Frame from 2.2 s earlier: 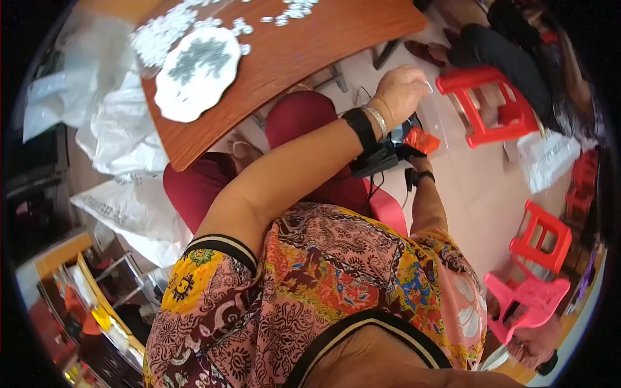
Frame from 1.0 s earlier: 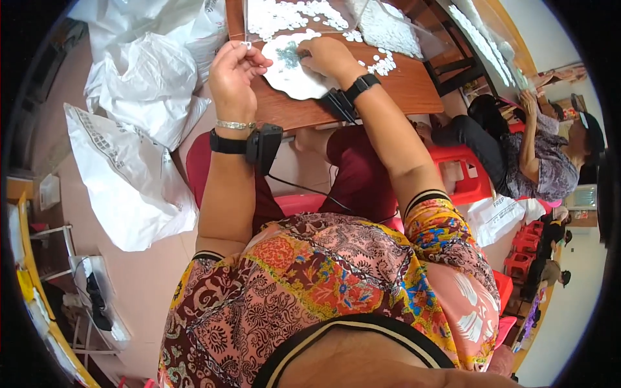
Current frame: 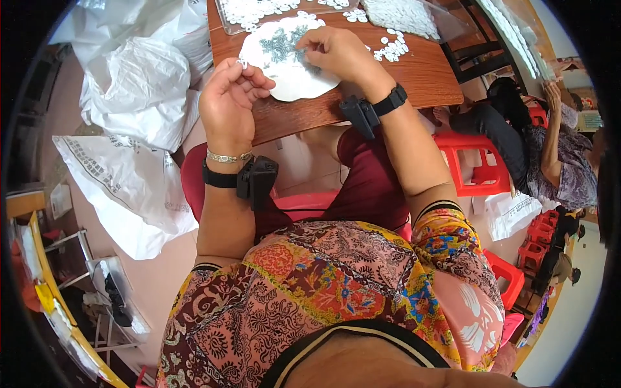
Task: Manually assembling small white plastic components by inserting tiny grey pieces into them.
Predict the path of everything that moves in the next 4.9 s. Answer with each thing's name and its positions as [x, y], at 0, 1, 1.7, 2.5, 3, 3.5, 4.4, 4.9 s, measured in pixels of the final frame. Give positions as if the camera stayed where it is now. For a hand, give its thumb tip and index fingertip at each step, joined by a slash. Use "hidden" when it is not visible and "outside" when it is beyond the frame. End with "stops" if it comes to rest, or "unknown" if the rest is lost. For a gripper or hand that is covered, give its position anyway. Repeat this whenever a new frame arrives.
small white plastic component: [243, 64] [264, 68] [308, 84] [372, 149] [363, 135] [363, 132] [335, 105] [275, 72]
left hand: [234, 65]/[244, 72] [253, 68]/[264, 74] [301, 83]/[309, 94] [369, 150]/[362, 160] [359, 132]/[359, 146] [359, 129]/[358, 144] [327, 107]/[331, 118] [270, 71]/[277, 81]
right hand: [308, 54]/[304, 47] [298, 57]/[300, 56] [292, 65]/[292, 65] [279, 67]/[279, 67] [289, 56]/[290, 55] [298, 51]/[297, 45] [290, 48]/[291, 45] [296, 41]/[291, 45]

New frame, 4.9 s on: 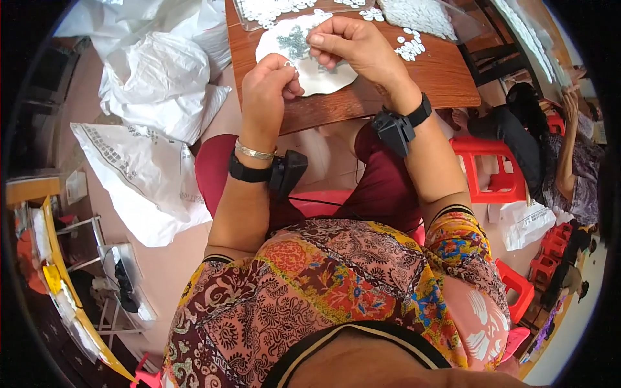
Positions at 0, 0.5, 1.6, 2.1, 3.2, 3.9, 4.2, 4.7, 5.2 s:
left hand: [286, 67]/[294, 76] [292, 66]/[298, 75] [284, 69]/[290, 77] [280, 65]/[288, 74] [280, 67]/[288, 75] [288, 71]/[297, 78] [289, 71]/[299, 78] [289, 69]/[299, 78] [299, 73]/[308, 84]
right hand: [312, 38]/[308, 42] [316, 48]/[316, 47] [311, 46]/[312, 44] [395, 36]/[401, 34] [396, 38]/[403, 36] [382, 28]/[386, 27] [359, 31]/[359, 25] [372, 32]/[372, 26] [363, 33]/[366, 32]

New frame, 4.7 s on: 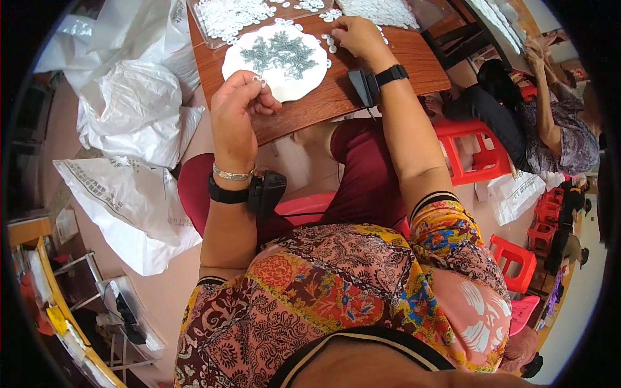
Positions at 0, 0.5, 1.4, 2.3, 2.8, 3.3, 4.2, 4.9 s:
white oval plastic cap: hidden hidden hidden [274, 55] [263, 59] [260, 65] [260, 72] [256, 73]
right hand: [333, 33]/[333, 27] [325, 35]/[328, 34] [327, 38]/[332, 35] [282, 53]/[273, 48] [272, 62]/[261, 53] [269, 66]/[260, 58] [269, 70]/[260, 64] [266, 84]/[257, 71]

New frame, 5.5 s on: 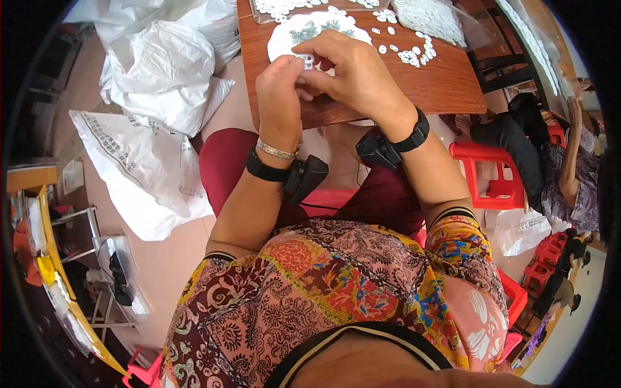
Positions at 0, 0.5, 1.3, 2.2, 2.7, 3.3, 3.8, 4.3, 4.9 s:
left hand: [295, 59]/[312, 66] [287, 58]/[303, 65] [284, 55]/[297, 62] [270, 54]/[285, 58] [282, 58]/[297, 63] [286, 59]/[300, 64] [292, 58]/[307, 66] [261, 51]/[281, 58] [265, 48]/[277, 55]
right hand: [308, 70]/[300, 48] [305, 69]/[298, 52] [294, 71]/[290, 51] outside [375, 26]/[374, 22] [371, 29]/[372, 28] [348, 17]/[351, 20] [283, 57]/[277, 49] [352, 35]/[351, 33]

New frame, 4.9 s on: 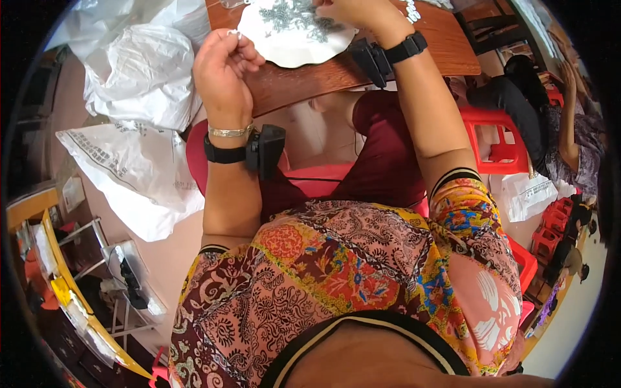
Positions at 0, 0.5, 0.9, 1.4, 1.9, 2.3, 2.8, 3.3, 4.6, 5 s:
small white plastic component: [234, 33] [245, 39] [244, 39] [249, 41] [257, 38] [260, 37] [267, 41] [270, 40] [262, 40] [262, 43]
tiny grey pin: hidden hidden hidden hidden [260, 18] [257, 30] [266, 35] [270, 34] [264, 35] [260, 38]
left hand: [229, 37]/[243, 41] [239, 41]/[252, 46] [240, 41]/[251, 46] [244, 42]/[256, 48] [254, 38]/[266, 45] [255, 38]/[268, 47] [267, 45]/[273, 53] [269, 45]/[275, 52] [262, 43]/[269, 55] [263, 44]/[271, 57]
right hand: [321, 9]/[320, 6] [310, 13]/[308, 13] [298, 30]/[297, 31] [286, 14]/[287, 13] [265, 16]/[268, 23] [257, 23]/[262, 32] [269, 29]/[277, 34] [272, 29]/[280, 32] [266, 31]/[270, 35] [262, 31]/[270, 31]

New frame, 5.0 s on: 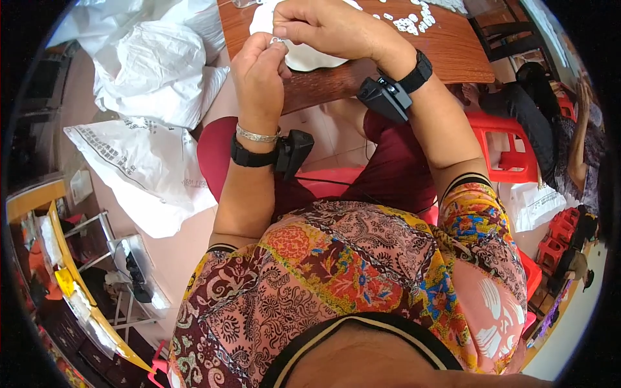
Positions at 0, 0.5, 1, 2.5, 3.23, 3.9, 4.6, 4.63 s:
small white plastic component: [277, 41] [257, 35] [254, 35] [260, 36] [264, 37] [302, 44] [310, 47] [309, 47]
left hand: [278, 42]/[286, 55] [255, 36]/[267, 43] [252, 36]/[263, 44] [258, 38]/[268, 46] [262, 38]/[272, 47] [304, 48]/[311, 58] [310, 49]/[318, 60] [309, 49]/[318, 60]
right hand: [277, 28]/[285, 29] outside/[319, 1] [312, 19]/[312, 21] [313, 8]/[315, 10] [313, 10]/[314, 11] [293, 5]/[308, 6] [296, 14]/[310, 16] [297, 13]/[310, 15]

